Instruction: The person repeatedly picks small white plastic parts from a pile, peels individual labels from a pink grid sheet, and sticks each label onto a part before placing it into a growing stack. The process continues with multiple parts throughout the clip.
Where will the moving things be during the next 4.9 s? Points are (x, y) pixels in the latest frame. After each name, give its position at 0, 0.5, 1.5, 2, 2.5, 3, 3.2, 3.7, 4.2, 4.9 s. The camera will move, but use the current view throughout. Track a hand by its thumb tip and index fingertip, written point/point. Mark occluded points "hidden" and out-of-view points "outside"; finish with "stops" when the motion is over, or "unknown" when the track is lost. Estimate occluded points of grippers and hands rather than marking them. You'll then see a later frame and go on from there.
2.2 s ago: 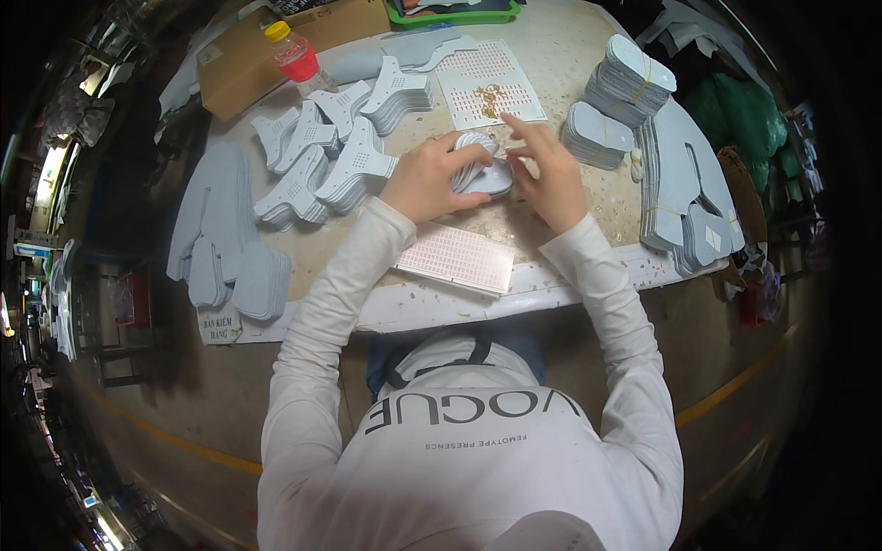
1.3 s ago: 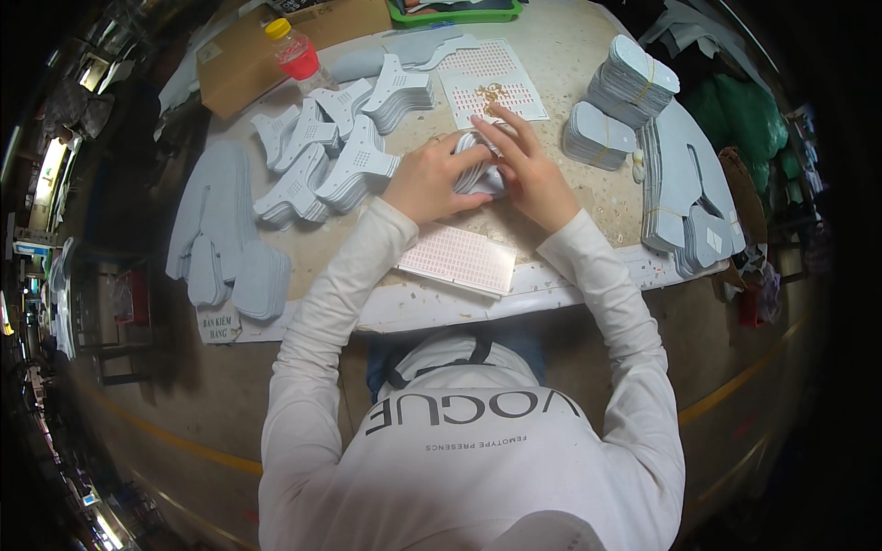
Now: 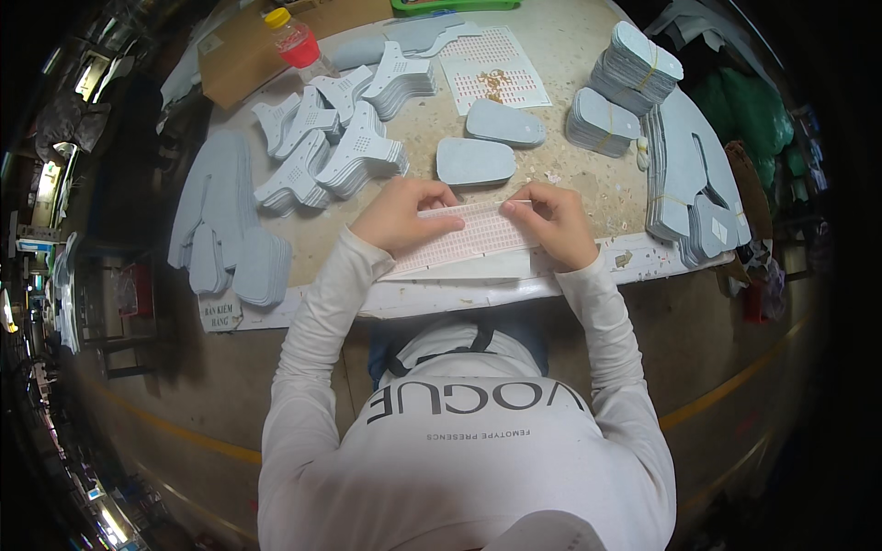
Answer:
pink grid label sheet: (460, 238) (453, 246) (454, 252) (454, 254) (454, 252) (449, 253) (445, 260) (453, 260) (459, 253) (459, 253)
left hand: (456, 220)/(450, 215) (457, 220)/(451, 221) (466, 222)/(463, 218) (465, 237)/(463, 223) (466, 232)/(467, 226) (453, 243)/(446, 228) (456, 242)/(450, 228) (456, 226)/(457, 217) (487, 186)/(490, 148) (490, 179)/(488, 147)
right hand: (503, 213)/(506, 205) (495, 214)/(497, 200) (487, 217)/(471, 178) (484, 217)/(466, 177) (486, 220)/(473, 172) (485, 216)/(471, 166) (475, 229)/(439, 193) (489, 202)/(485, 147) (507, 160)/(509, 155) (505, 167)/(494, 135)

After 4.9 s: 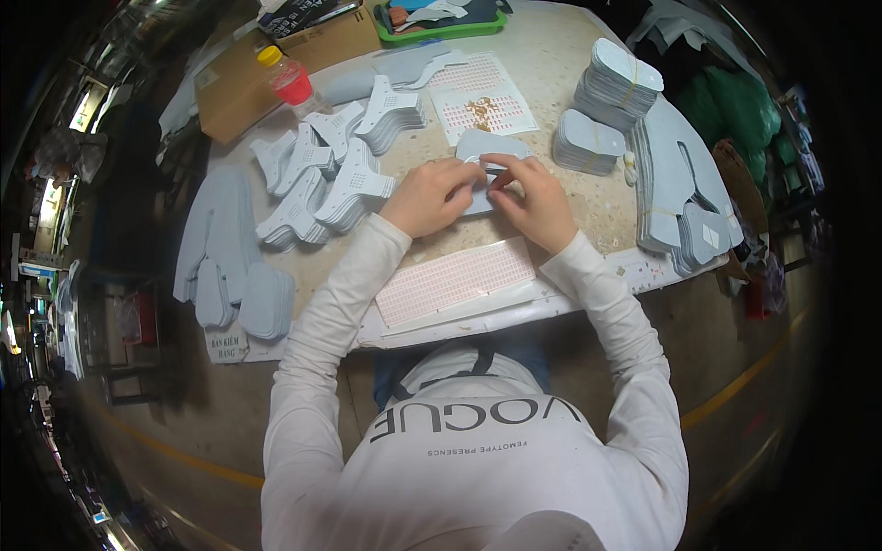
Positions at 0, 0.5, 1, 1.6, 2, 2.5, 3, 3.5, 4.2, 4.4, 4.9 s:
left hand: (482, 207)/(479, 176) (480, 207)/(482, 180) (482, 209)/(485, 182) (472, 205)/(482, 193) (478, 209)/(486, 194) (474, 198)/(485, 179) (480, 206)/(483, 176) (477, 208)/(482, 184) (437, 210)/(436, 202) (438, 263)/(430, 249) (439, 282)/(436, 268)
right hand: (496, 195)/(483, 165) (495, 194)/(487, 167) (496, 188)/(482, 153) (494, 190)/(484, 161) (511, 169)/(511, 145) (495, 187)/(488, 164) (498, 189)/(464, 141) (498, 187)/(470, 146) (516, 145)/(505, 124) (523, 147)/(525, 128) (490, 265)/(493, 255)

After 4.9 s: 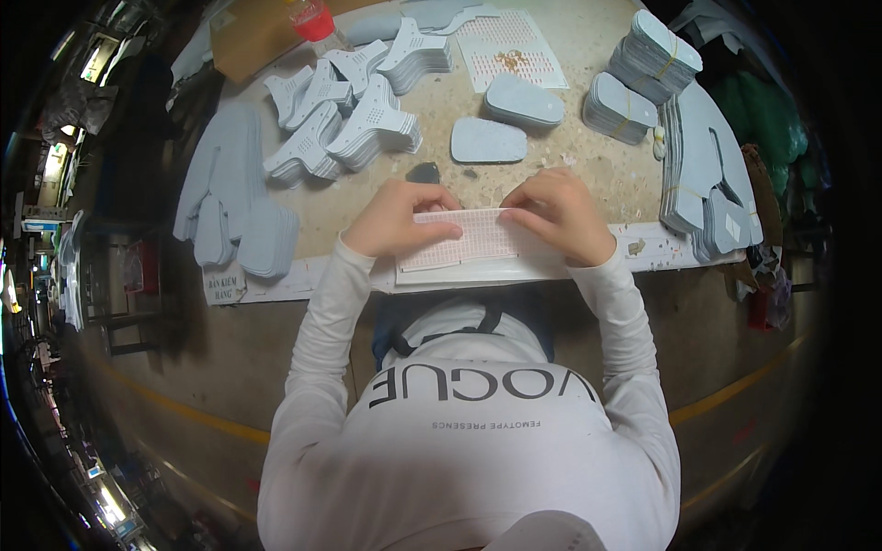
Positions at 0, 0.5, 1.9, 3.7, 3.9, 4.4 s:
pink grid label sheet: (471, 238) (457, 251) (475, 247) stops
stack of pale gray oval pieces: (489, 141) (489, 141) (490, 158) (456, 84) (480, 70) (508, 127)
stack of pale gray oval pieces: (524, 103) (524, 103) (524, 103) (511, 113) (507, 155) (508, 147)
left hand: (453, 229)/(450, 214) (446, 227)/(444, 223) (493, 183)/(504, 143) (450, 97)/(454, 71) (477, 72)/(483, 50) (507, 170)/(484, 101)
right hand: (508, 216)/(512, 206) (504, 219)/(507, 205) (514, 160)/(518, 153) (503, 119)/(525, 97) (507, 171)/(505, 125) (560, 105)/(536, 96)

